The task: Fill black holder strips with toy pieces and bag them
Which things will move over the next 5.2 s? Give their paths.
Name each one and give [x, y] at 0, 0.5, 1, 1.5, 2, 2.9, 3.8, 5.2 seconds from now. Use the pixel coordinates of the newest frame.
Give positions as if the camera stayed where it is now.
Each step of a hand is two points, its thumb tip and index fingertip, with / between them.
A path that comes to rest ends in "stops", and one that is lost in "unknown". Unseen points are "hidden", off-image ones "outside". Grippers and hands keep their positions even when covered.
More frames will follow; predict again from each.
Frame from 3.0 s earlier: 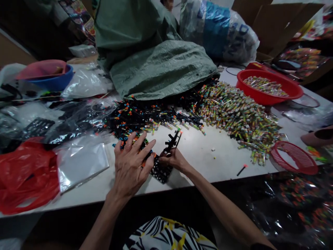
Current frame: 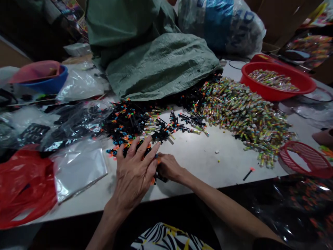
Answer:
black toy gun with orange dart: [174, 122] [175, 125] [163, 149] hidden hidden hidden hidden hidden
black toy gun with orange dart: hidden hidden hidden [153, 141] [172, 150] hidden hidden hidden
black toy gun with orange dart: hidden hidden hidden hidden hidden [165, 136] [174, 153] hidden
left hand: [153, 164]/[158, 148] [153, 165]/[158, 155] [150, 165]/[157, 149] [145, 174]/[155, 158] [148, 167]/[158, 153] [151, 166]/[159, 154] [155, 173]/[163, 159] [155, 172]/[163, 158]
right hand: [156, 169]/[153, 166] [172, 142]/[172, 140] [155, 159]/[152, 154] [158, 150]/[155, 146] [175, 158]/[175, 153] [157, 184]/[156, 182] [164, 170]/[165, 165] [156, 162]/[158, 160]

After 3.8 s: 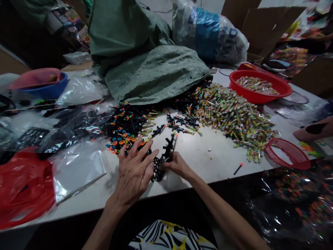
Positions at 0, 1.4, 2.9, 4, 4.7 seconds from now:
black toy gun with orange dart: hidden hidden [180, 117] [180, 117] [186, 125]
left hand: [152, 165]/[159, 154] [153, 164]/[160, 153] [155, 158]/[161, 145] [157, 161]/[160, 146] [161, 162]/[166, 154]
right hand: [161, 166]/[161, 162] [154, 160]/[155, 158] unknown

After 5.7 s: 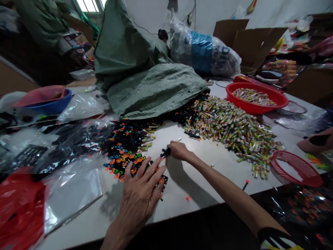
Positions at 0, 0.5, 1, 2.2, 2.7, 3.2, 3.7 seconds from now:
black toy gun with orange dart: [168, 151] [175, 147] hidden hidden hidden hidden hidden
black toy gun with orange dart: hidden hidden hidden [173, 152] [165, 172] hidden hidden
right hand: [172, 151]/[169, 149] [176, 169]/[174, 167] unknown

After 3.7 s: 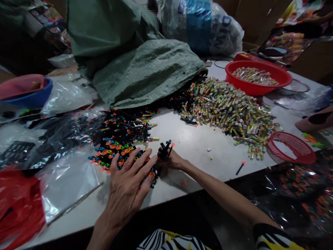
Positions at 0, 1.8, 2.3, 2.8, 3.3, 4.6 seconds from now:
black perforated holder strip: [135, 167] [165, 170] [161, 163] stops
clear plastic bag: [62, 135] [62, 135] [62, 135] [40, 137] [63, 162] [155, 110]
left hand: [150, 176]/[157, 160] [143, 160]/[146, 146] [96, 144]/[83, 137] [67, 148]/[76, 149] [84, 180]/[94, 179] [147, 117]/[142, 127]
right hand: [156, 169]/[155, 166] [177, 183]/[178, 185] unknown

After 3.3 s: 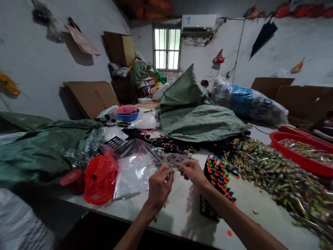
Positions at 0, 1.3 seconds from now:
clear plastic bag: [153, 161] [204, 150]
left hand: [171, 176]/[173, 178] [203, 153]/[196, 159]

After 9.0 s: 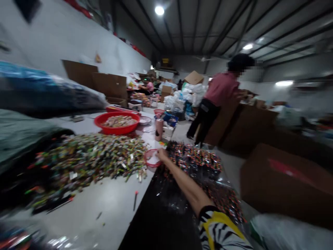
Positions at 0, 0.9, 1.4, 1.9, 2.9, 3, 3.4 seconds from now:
black perforated holder strip: hidden outside outside outside [140, 229] [159, 227] [203, 190]
clear plastic bag: hidden outside outside outside [155, 248] [177, 246] [205, 199]
right hand: [154, 156]/[156, 155] [144, 175]/[149, 179] unknown

